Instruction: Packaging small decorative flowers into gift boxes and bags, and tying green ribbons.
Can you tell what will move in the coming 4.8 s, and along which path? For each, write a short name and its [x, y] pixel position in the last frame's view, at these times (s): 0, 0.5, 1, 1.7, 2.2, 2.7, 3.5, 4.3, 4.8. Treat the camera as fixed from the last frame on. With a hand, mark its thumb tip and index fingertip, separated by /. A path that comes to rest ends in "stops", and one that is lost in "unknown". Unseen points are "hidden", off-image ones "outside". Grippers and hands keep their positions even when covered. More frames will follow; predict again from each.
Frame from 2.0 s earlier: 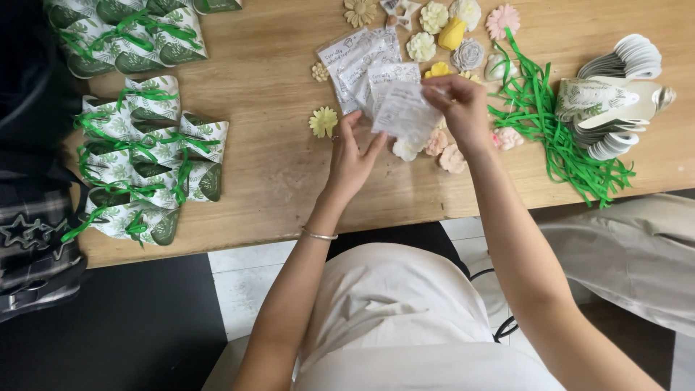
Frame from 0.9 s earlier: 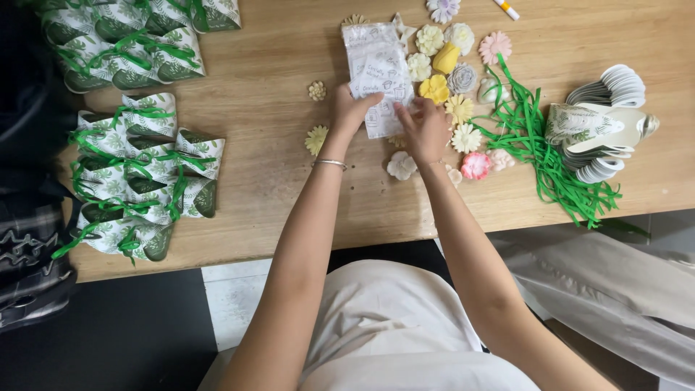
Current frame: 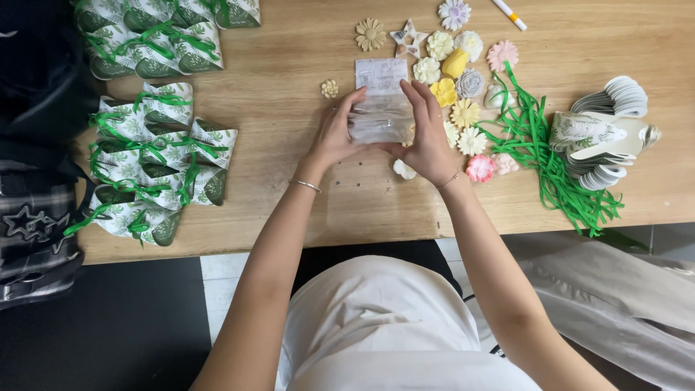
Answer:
stack of printed translucent bags: [380, 115] [386, 120] [383, 149] [374, 202] [368, 204] [355, 199] [362, 195] [381, 179] [371, 180]
left hand: [375, 145]/[365, 87] [384, 135]/[375, 115] [366, 164]/[362, 140] [371, 198]/[354, 175] [347, 189]/[315, 150] [367, 228]/[349, 160] [366, 201]/[348, 164] [376, 184]/[361, 158] [360, 175]/[352, 158]
right hand: [380, 148]/[406, 83] [397, 140]/[406, 83] [403, 179]/[407, 164] [399, 174]/[411, 142] [371, 213]/[381, 178] [372, 202]/[372, 186] [368, 209]/[367, 186] [383, 178]/[388, 159] [378, 190]/[386, 167]

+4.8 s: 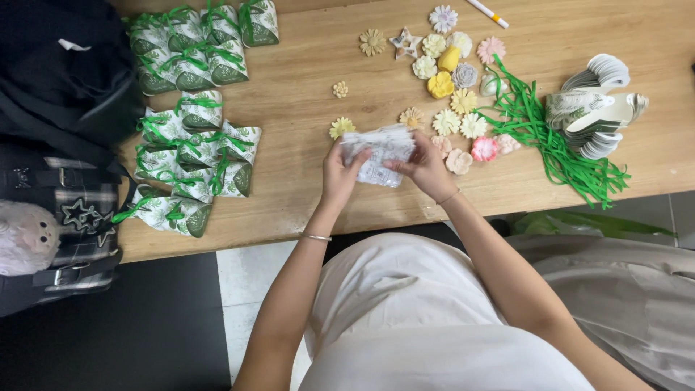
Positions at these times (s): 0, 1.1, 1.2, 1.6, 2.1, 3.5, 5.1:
stack of printed translucent bags: [379, 154] [431, 146] [446, 145] hidden hidden outside hidden
left hand: [369, 150]/[361, 137] [381, 110]/[368, 97] [406, 95]/[391, 75] unknown
right hand: [386, 162]/[392, 142] [443, 134]/[450, 102] [464, 145]/[459, 97] outside unknown

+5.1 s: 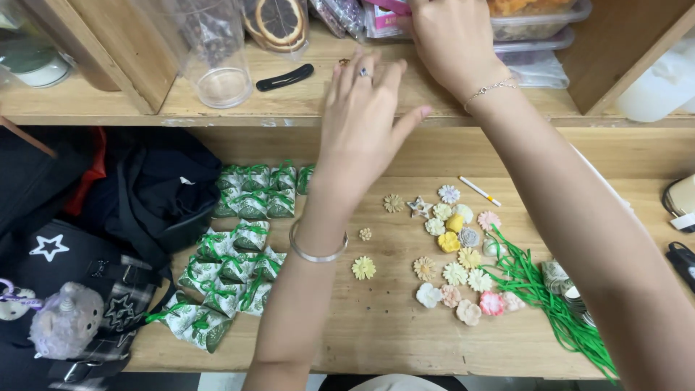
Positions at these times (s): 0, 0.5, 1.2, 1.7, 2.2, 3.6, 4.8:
pale yellow daisy flower: [364, 267] [364, 267] [364, 267] [364, 267] [426, 262] [408, 269] [408, 269]
small beige flower: [365, 234] [365, 234] [365, 234] [365, 234] [424, 239] [402, 241] [402, 241]
green and white leaf-print gift box: [268, 264] [268, 264] [268, 264] [268, 264] [268, 264] [254, 266] [378, 306]
green ribbon: [266, 264] [266, 264] [266, 264] [266, 264] [266, 264] [265, 270] [380, 305]
left hand: [425, 113]/[393, 65] [401, 240]/[389, 221] [356, 332]/[339, 311] [375, 302]/[353, 251] [407, 295]/[394, 241] [280, 279]/[281, 273] [382, 321]/[380, 314]

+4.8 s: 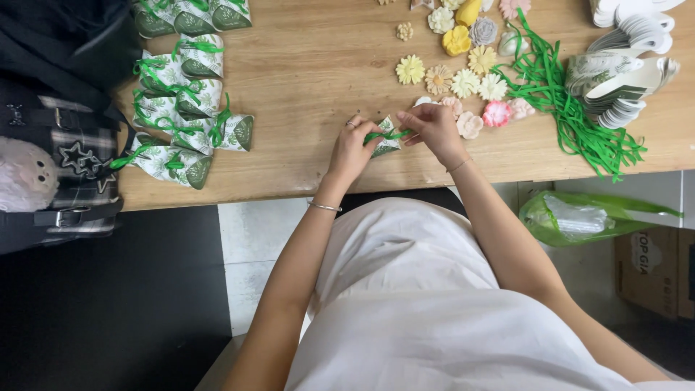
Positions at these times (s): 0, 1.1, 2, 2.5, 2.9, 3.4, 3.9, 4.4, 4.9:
green and white leaf-print gift box: [386, 138] [385, 142] [392, 138] [396, 142] [394, 139] [397, 143] [399, 147] [392, 150] [393, 143]
green ribbon: [388, 136] [396, 118] [398, 126] [401, 128] [404, 125] [401, 125] [404, 125] [395, 132] [399, 135]
left hand: [380, 140]/[379, 132] [387, 134]/[385, 124] [390, 140]/[386, 132] [395, 135]/[393, 129] [384, 130]/[380, 128] [396, 137]/[392, 131] [400, 144]/[394, 139] [393, 146]/[385, 144] [397, 146]/[387, 136]
right hand: [400, 117]/[402, 120] [391, 143]/[393, 137] [400, 139]/[403, 137] [402, 141]/[406, 137] [407, 140]/[410, 135] [405, 141]/[406, 137] [400, 142]/[405, 138] [402, 144]/[403, 142] [411, 141]/[410, 140]

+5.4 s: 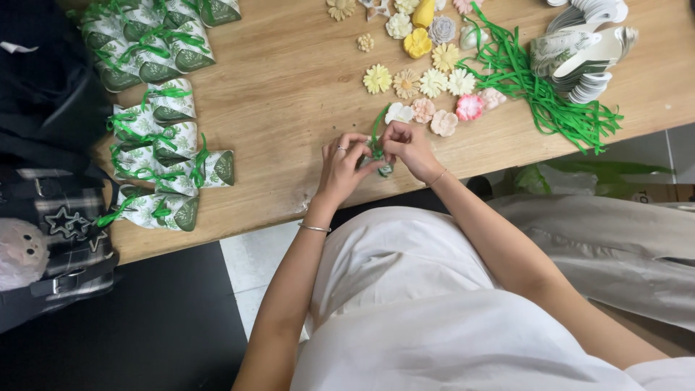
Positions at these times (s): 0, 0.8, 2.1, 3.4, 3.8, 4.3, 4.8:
green and white leaf-print gift box: [379, 159] [396, 148] [406, 167] [375, 135] [350, 123] [346, 122] [337, 137]
green ribbon: [376, 142] [399, 130] [585, 120] hidden hidden hidden hidden
left hand: [380, 162]/[366, 153] [388, 152]/[377, 148] [486, 30]/[488, 50] [371, 135]/[358, 145] [345, 113]/[334, 128] [349, 136]/[336, 107] [348, 140]/[334, 125]
right hand: [383, 147]/[385, 147] [421, 103]/[426, 93] [600, 120]/[603, 115] [386, 131]/[389, 133] [363, 113]/[364, 118] [359, 126]/[359, 115] [349, 126]/[348, 115]

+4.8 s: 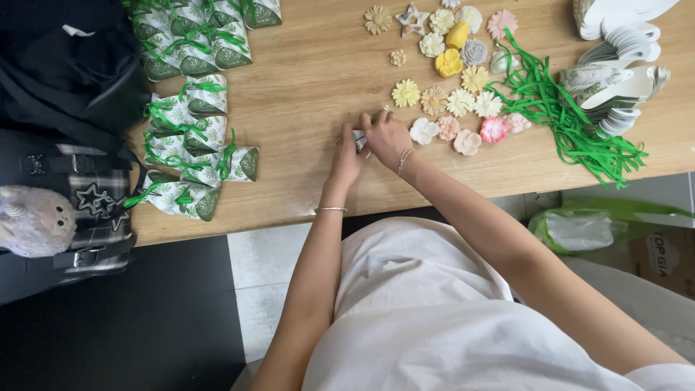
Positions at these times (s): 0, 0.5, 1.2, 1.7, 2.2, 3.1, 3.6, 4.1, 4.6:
green and white leaf-print gift box: [362, 139] [378, 128] [387, 126] [367, 138] [370, 141] [382, 149] stops
printed translucent bag with pale blue flower: hidden hidden hidden [369, 131] [382, 123] [397, 112] [372, 94] [368, 86] [395, 98]
left hand: [371, 144]/[358, 128] [383, 137]/[367, 114] [372, 138]/[360, 112] [359, 147]/[335, 111] [354, 140]/[317, 111] [381, 119]/[376, 115] [357, 104]/[344, 100] [353, 101]/[340, 90] [383, 107]/[376, 106]
right hand: [373, 131]/[374, 120] [399, 123]/[401, 112] [412, 120]/[407, 104] [376, 138]/[391, 123] [376, 129]/[381, 118] [412, 116]/[403, 100] [412, 102]/[415, 106] [435, 87]/[411, 85] [412, 117]/[409, 99]

